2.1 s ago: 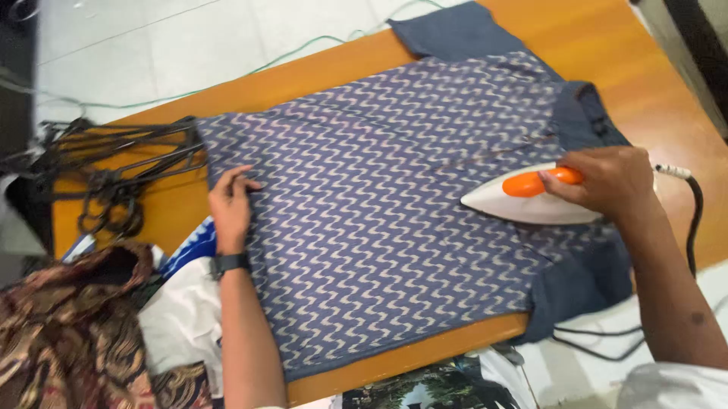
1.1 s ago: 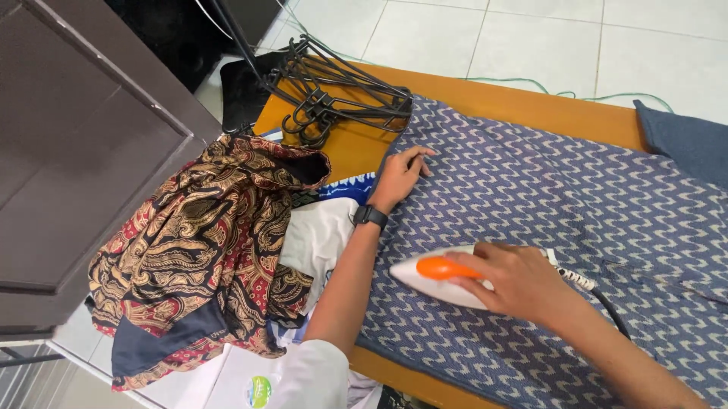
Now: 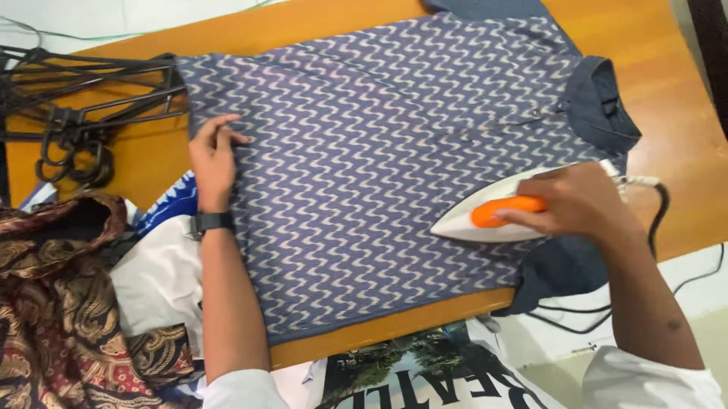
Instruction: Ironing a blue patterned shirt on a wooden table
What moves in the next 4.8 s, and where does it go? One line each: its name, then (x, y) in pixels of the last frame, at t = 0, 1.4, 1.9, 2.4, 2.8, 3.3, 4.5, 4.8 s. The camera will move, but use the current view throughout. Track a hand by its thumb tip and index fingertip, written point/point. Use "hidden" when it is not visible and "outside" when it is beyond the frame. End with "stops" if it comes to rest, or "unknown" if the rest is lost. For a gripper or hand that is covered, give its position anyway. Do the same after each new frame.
white and orange iron: (518, 209) (532, 185) (496, 178) (311, 215) (310, 244) (315, 252) (452, 203) (327, 232)
left hand: (225, 128)/(238, 117) (218, 121)/(231, 112) (223, 128)/(234, 118) (232, 135)/(242, 126) (237, 142)/(243, 132) (255, 142)/(251, 119) (274, 148)/(246, 116) (257, 148)/(238, 122)
right hand: (500, 215)/(531, 205) (516, 190)/(552, 178) (480, 184)/(515, 166) (271, 222)/(317, 197) (284, 272)/(299, 230) (281, 277)/(305, 238) (435, 217)/(458, 195) (298, 246)/(321, 215)

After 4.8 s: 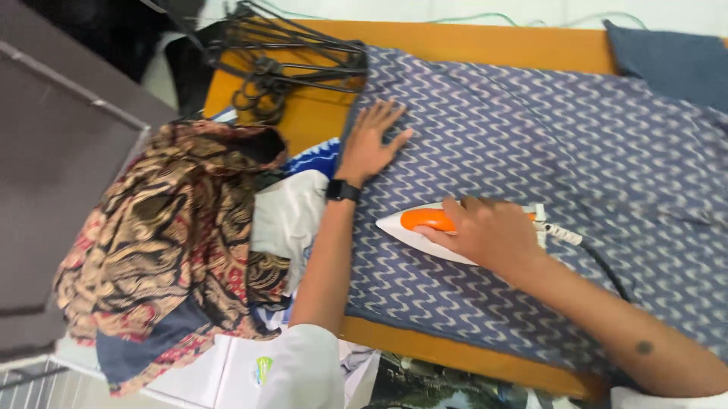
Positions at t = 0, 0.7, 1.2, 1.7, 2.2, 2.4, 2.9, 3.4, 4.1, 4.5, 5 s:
white and orange iron: (457, 232) (622, 266) (702, 264) (461, 226) (455, 225) (532, 242) outside (524, 244) (496, 247) outside (564, 290)
left hand: (412, 136)/(405, 109) (412, 130)/(411, 113) (412, 132)/(409, 111) (402, 138)/(397, 116) (405, 136)/(401, 117) (404, 133)/(401, 117) (410, 127)/(409, 108) (398, 136)/(399, 120) (396, 129)/(397, 122) (403, 128)/(408, 117) (400, 127)/(402, 115)
right hand: (425, 233)/(458, 215) (591, 261)/(639, 257) (678, 251)/(717, 252) (444, 231)/(441, 201) (440, 224)/(444, 204) (518, 236)/(524, 220) outside (510, 249)/(510, 223) (481, 236)/(498, 233) outside (550, 285)/(567, 286)

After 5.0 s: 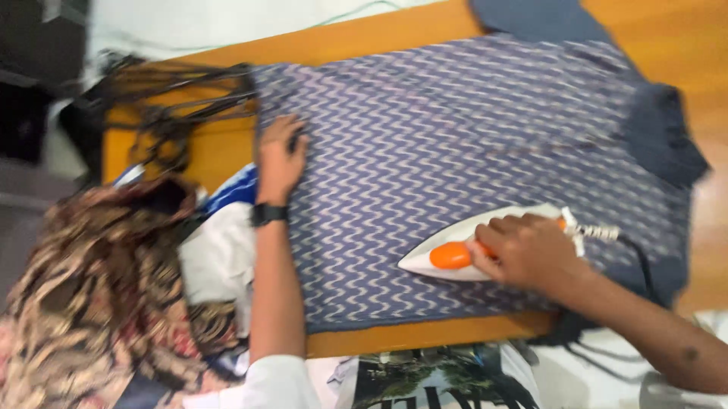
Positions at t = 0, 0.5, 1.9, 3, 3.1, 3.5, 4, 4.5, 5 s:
white and orange iron: (486, 248) (346, 263) (386, 227) (619, 195) (606, 197) (464, 216) (341, 230) (498, 231) (579, 222)
left hand: (305, 137)/(304, 124) (276, 139)/(282, 130) (291, 147)/(294, 142) (304, 143)/(303, 124) (304, 144)/(303, 126) (297, 152)/(298, 137) (290, 154)/(293, 139) (299, 150)/(302, 135) (295, 147)/(297, 133)
right hand: (473, 247)/(488, 243) (319, 269)/(344, 259) (369, 215)/(389, 211) (622, 169)/(656, 181) (607, 169)/(642, 182) (448, 201)/(475, 200) (317, 225)/(330, 212) (483, 225)/(506, 223) (578, 208)/(602, 213)

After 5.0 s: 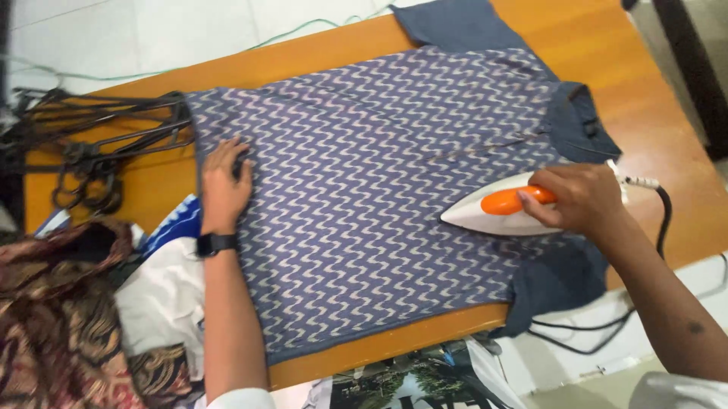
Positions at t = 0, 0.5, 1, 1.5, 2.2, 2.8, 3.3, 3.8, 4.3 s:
white and orange iron: (526, 204) (380, 244) (306, 261) (512, 209) (458, 241) (300, 277) (450, 224) (554, 193) (414, 217)
right hand: (522, 191)/(544, 193) (362, 241)/(371, 223) (290, 251)/(295, 227) (521, 187)/(539, 195) (461, 224)/(480, 230) (282, 269)/(307, 258) (447, 207)/(467, 206) (568, 162)/(590, 183) (410, 186)/(433, 197)

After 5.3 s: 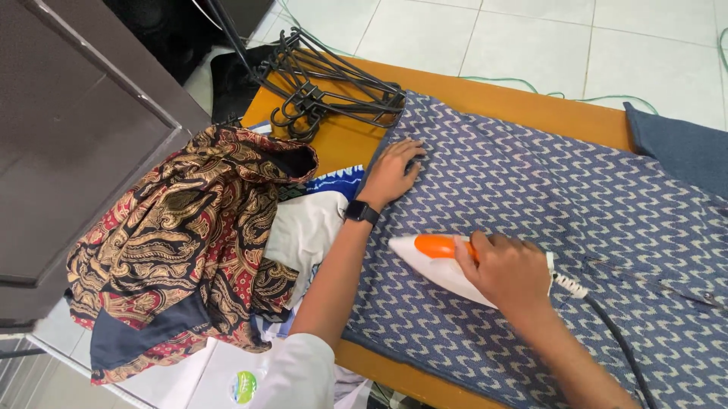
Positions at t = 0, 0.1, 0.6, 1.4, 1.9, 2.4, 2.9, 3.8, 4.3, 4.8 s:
white and orange iron: (466, 265) (463, 273) (463, 271) (458, 276) (458, 267) (464, 264) (464, 274) (462, 268) (448, 308) (471, 253)
right hand: (463, 245)/(480, 250) (462, 258)/(476, 259) (463, 251)/(478, 254) (434, 280)/(456, 257) (434, 269)/(455, 245) (435, 254)/(478, 250) (433, 262)/(478, 254) (450, 254)/(462, 238) (441, 320)/(417, 289) (459, 249)/(451, 223)

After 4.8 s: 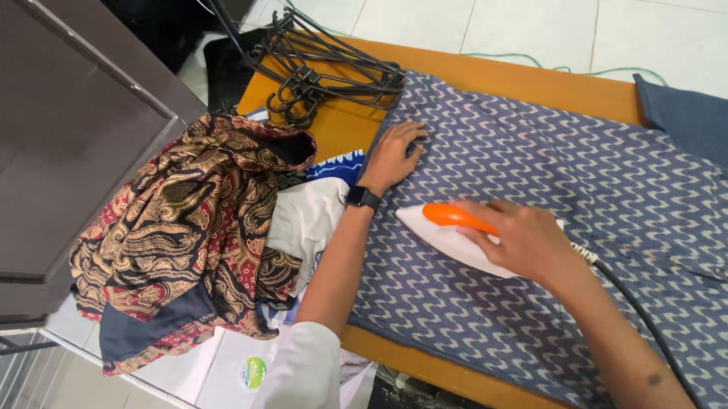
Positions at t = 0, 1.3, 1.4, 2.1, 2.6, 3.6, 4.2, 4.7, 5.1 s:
white and orange iron: (474, 235) (452, 232) (453, 242) outside (580, 267) (710, 332) (589, 310) (442, 236) (465, 280)
left hand: (420, 148)/(429, 135) (411, 126)/(421, 117) (412, 130)/(423, 121) (427, 135)/(436, 129) (425, 138)/(434, 128) (433, 134)/(441, 124) (418, 142)/(428, 130) (414, 142)/(424, 133) (418, 138)/(426, 130)
right hand: (462, 231)/(453, 205) (435, 228)/(426, 204) (434, 244)/(424, 220) outside (575, 248)/(590, 256) (725, 318)/outside (585, 296)/(605, 306) (428, 214)/(444, 221) (446, 281)/(467, 279)

